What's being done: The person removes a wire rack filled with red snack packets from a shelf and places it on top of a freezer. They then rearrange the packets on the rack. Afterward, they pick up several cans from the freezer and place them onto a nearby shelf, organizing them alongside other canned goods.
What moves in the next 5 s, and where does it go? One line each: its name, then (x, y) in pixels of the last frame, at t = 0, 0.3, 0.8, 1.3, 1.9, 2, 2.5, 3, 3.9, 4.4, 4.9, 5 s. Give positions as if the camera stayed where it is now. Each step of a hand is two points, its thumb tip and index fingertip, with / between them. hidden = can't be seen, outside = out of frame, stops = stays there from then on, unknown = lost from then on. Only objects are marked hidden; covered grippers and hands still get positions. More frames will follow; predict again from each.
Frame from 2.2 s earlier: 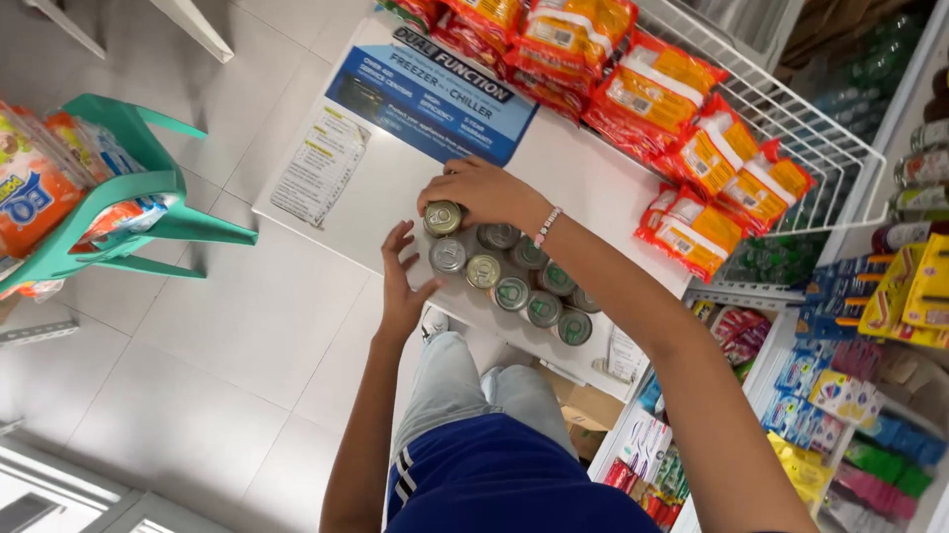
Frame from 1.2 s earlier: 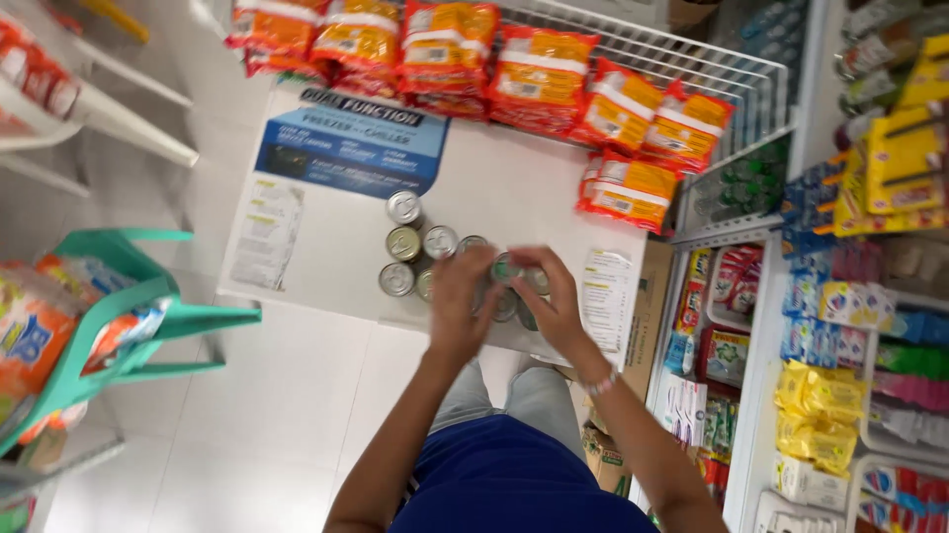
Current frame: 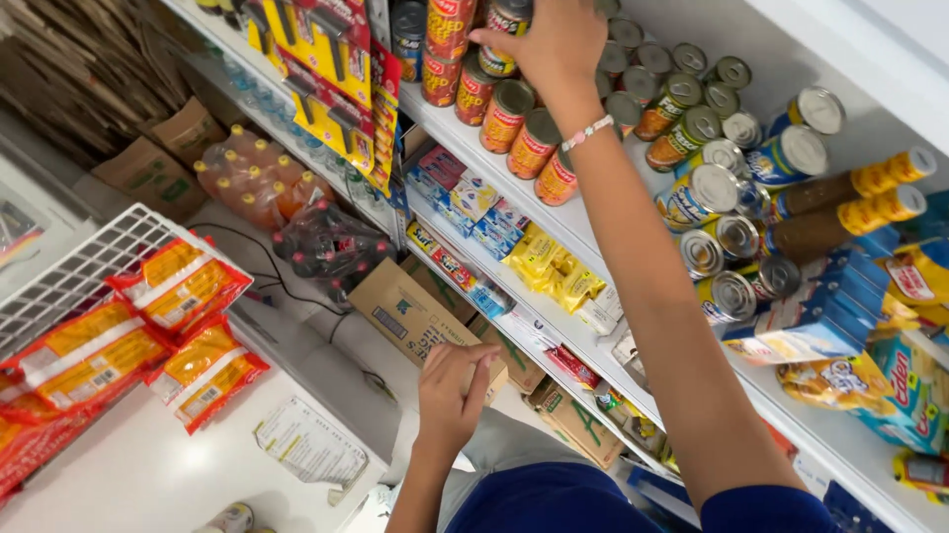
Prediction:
dark can with silver lid: (504, 33) (543, 15) (312, 451) outside outside outside outside stops
dark can with gold lid: hidden (517, 40) (321, 472) (230, 505) outside outside stops
yellow-labelled can with silver lid: (730, 238) (730, 238) (730, 238) (730, 238) (730, 238) (730, 238) (730, 238) (730, 238) (777, 236) (551, 378) (264, 493) (252, 490)
yellow and blue can: (727, 296) (727, 296) (727, 296) (727, 296) (727, 296) (727, 296) (727, 296) (727, 296) (826, 261) (717, 286) (370, 403) (311, 454)
left hand: (484, 357)/(490, 349) (457, 360)/(462, 355) (352, 485)/(255, 473) outside (150, 526)/(108, 527) outside (77, 531)/(48, 522) (526, 359)/(520, 318) (700, 263)/(686, 204) (557, 392)/(528, 339) (334, 468)/(298, 436) (305, 475)/(286, 440)
right hand: (481, 37)/outside (517, 40)/outside (325, 483)/(290, 426) (97, 523)/(86, 514) (111, 510)/(90, 505) (138, 488)/(123, 482) (188, 475)/(165, 462) (556, 358)/(571, 332) (706, 271)/(794, 249) (677, 285)/(745, 267) (405, 396)/(417, 347) (360, 443)/(361, 393)

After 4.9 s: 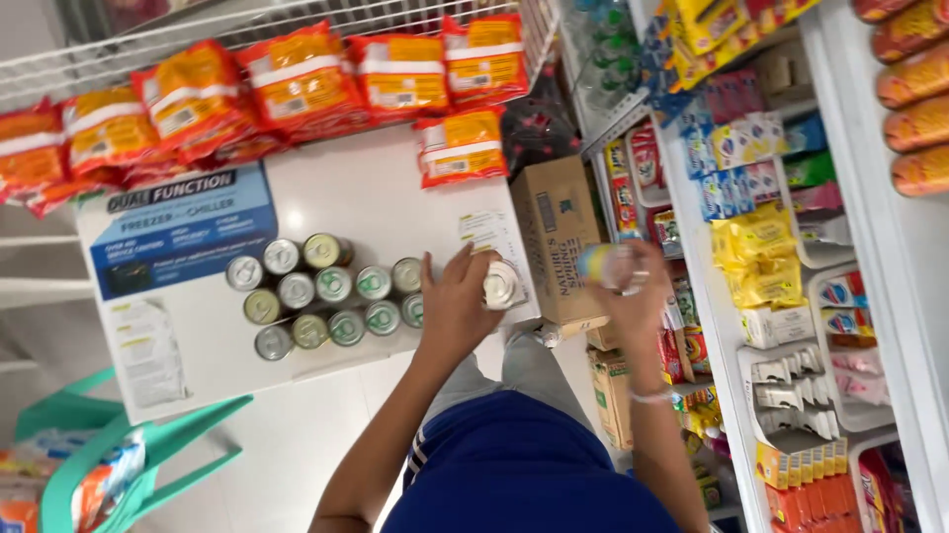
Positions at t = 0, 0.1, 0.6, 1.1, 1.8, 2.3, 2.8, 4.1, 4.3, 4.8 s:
yellow-labelled can with silver lid: (500, 284) (472, 276) (468, 250) (430, 283) stops
yellow and blue can: (612, 266) (534, 277) (480, 296) (439, 322) stops
large blue and yellow can: outside outside outside outside outside outside (750, 336) (468, 264) stops
yellow and blue can: outside outside outside outside outside outside outside (467, 291) (477, 311) (477, 311)
left hand: (501, 302)/(494, 257) (465, 293)/(470, 255) (452, 258)/(471, 231) (575, 325)/(588, 287) outside outside (773, 371)/(796, 293) (469, 245)/(490, 194) (597, 258)/(632, 222) outside
right hand: (584, 282)/(625, 246) (518, 296)/(546, 256) (461, 311)/(491, 270) (535, 339)/(573, 301) outside outside outside (463, 320)/(495, 260) (514, 323)/(563, 267) (836, 429)/(881, 433)

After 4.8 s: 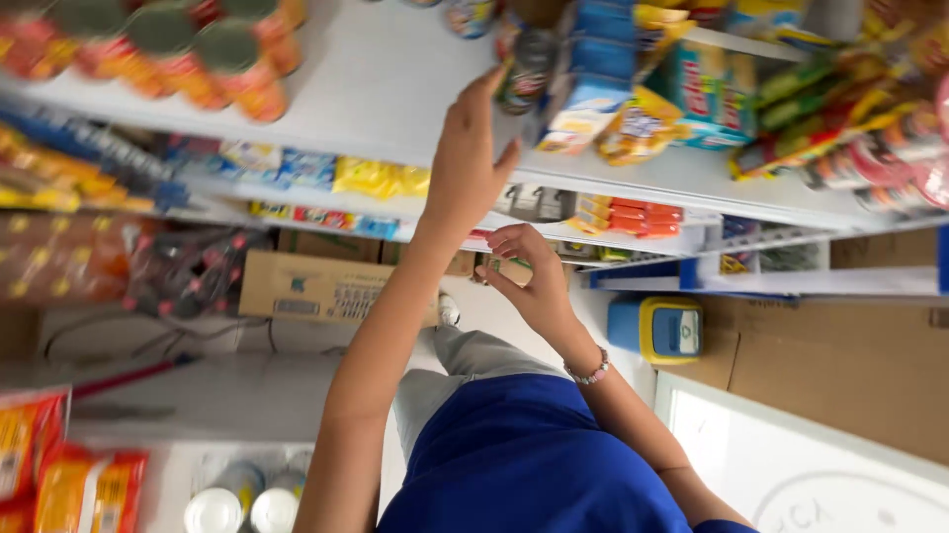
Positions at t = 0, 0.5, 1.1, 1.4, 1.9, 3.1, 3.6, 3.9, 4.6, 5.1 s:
dark can with grey pull-tab lid: (525, 71) (470, 112) (332, 366) (250, 507) outside hidden hidden hidden hidden outside
three orange cans with gold lids: (222, 59) (222, 59) (222, 59) (222, 59) (222, 59) (222, 59) (281, 45) (294, 50) (354, 107) (251, 398)
left hand: (512, 145)/(494, 74) (489, 141)/(444, 86) (302, 443)/(241, 429) outside outside (334, 206)/(238, 167) (281, 57)/(198, 26) (311, 76)/(223, 26) (391, 158)/(330, 78) (321, 399)/(232, 367)
right hand: (477, 274)/(488, 244) (495, 248)/(517, 213) (311, 439)/(274, 402) outside/(213, 514) (248, 529)/(209, 513) (383, 203)/(387, 155) (311, 120)/(326, 10) (316, 126)/(315, 16) (379, 178)/(359, 48) (310, 426)/(218, 343)

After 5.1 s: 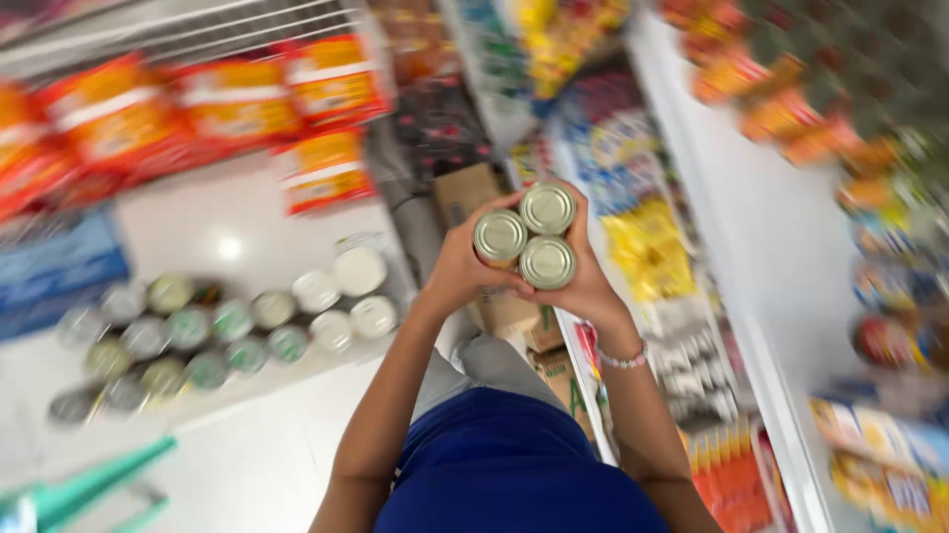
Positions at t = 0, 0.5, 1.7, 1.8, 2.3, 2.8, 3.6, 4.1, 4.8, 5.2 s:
three orange cans with gold lids: (532, 235) (223, 246) (260, 235) (256, 236) (256, 243) stops
orange can with gold lid: (883, 106) (883, 106) (883, 106) (883, 106) (883, 106) (883, 106) (883, 106) (883, 106) (835, 134) (823, 136)
left hand: (528, 288)/(521, 199) (238, 283)/(204, 232) (276, 272)/(235, 229) (269, 276)/(226, 224) (267, 217)/(260, 172) (603, 239)/(635, 171) unknown
right hand: (510, 292)/(556, 182) (267, 295)/(236, 198) (294, 276)/(249, 192) (289, 276)/(248, 188) (311, 274)/(300, 187) (631, 310)/(660, 288) (760, 291)/(793, 275) (771, 175)/(862, 153) (742, 148)/(879, 122) (736, 172)/(857, 125)

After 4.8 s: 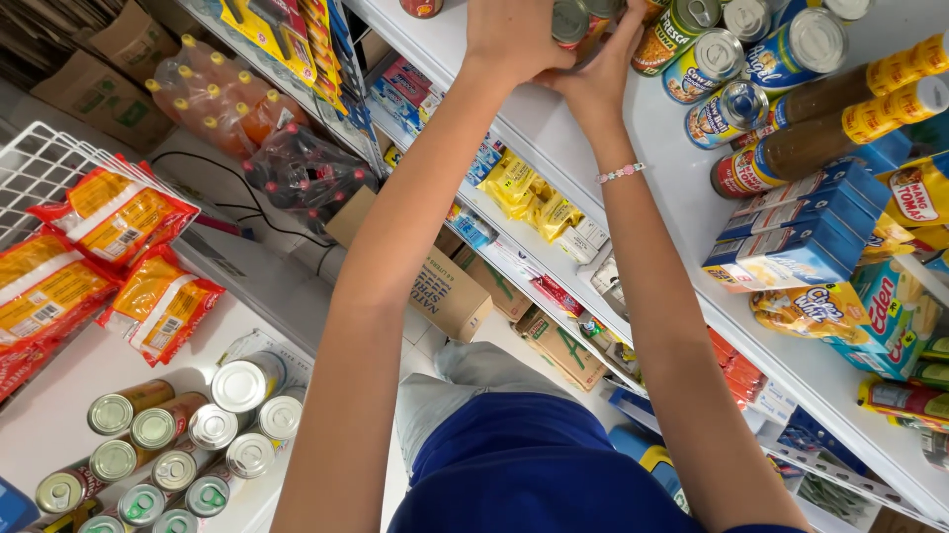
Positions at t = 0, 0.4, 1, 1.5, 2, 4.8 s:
pair of orange cans: (560, 30) (533, 51) (196, 274) outside (22, 404) hidden
orange can with gold lid: (598, 18) (587, 27) (606, 96) (180, 342) (137, 400) (150, 434)
left hand: (567, 52)/(548, 21) (557, 68)/(544, 7) (207, 274)/(133, 244) (32, 396)/outside (86, 399)/(26, 386) (428, 427)/(417, 386)
right hand: (530, 73)/outside (536, 101)/outside (579, 107)/(644, 74) (180, 364)/(167, 315) (174, 410)/(132, 379) unknown

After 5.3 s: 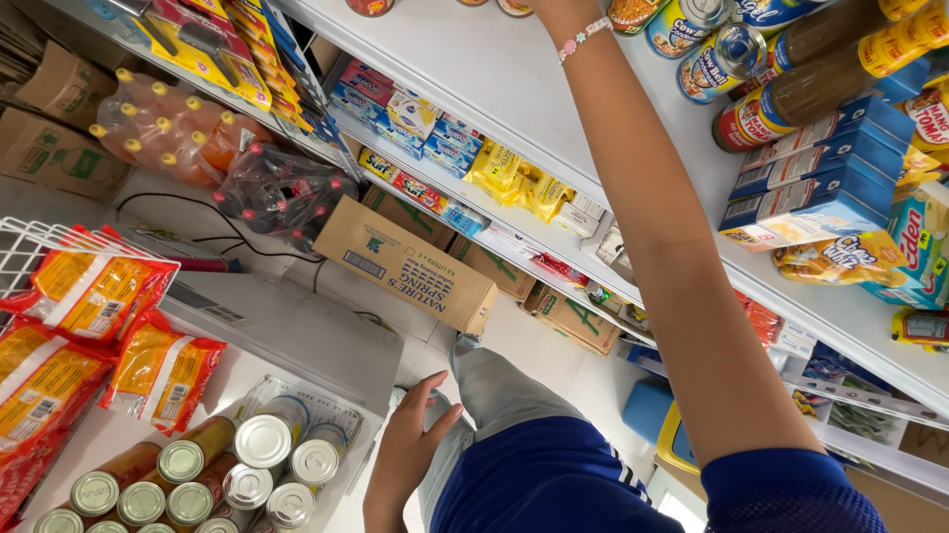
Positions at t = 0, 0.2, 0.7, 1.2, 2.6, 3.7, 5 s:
red-orange can with silver lid: hidden hidden (464, 22) (507, 26) (460, 30) outside outside
yellow can with gold lid: hidden hidden (493, 46) (529, 76) (549, 55) outside outside
left hand: (461, 407)/(443, 373) (463, 405)/(446, 371) (472, 394)/(457, 357) (483, 370)/(471, 344) (502, 58)/(451, 9) outside outside

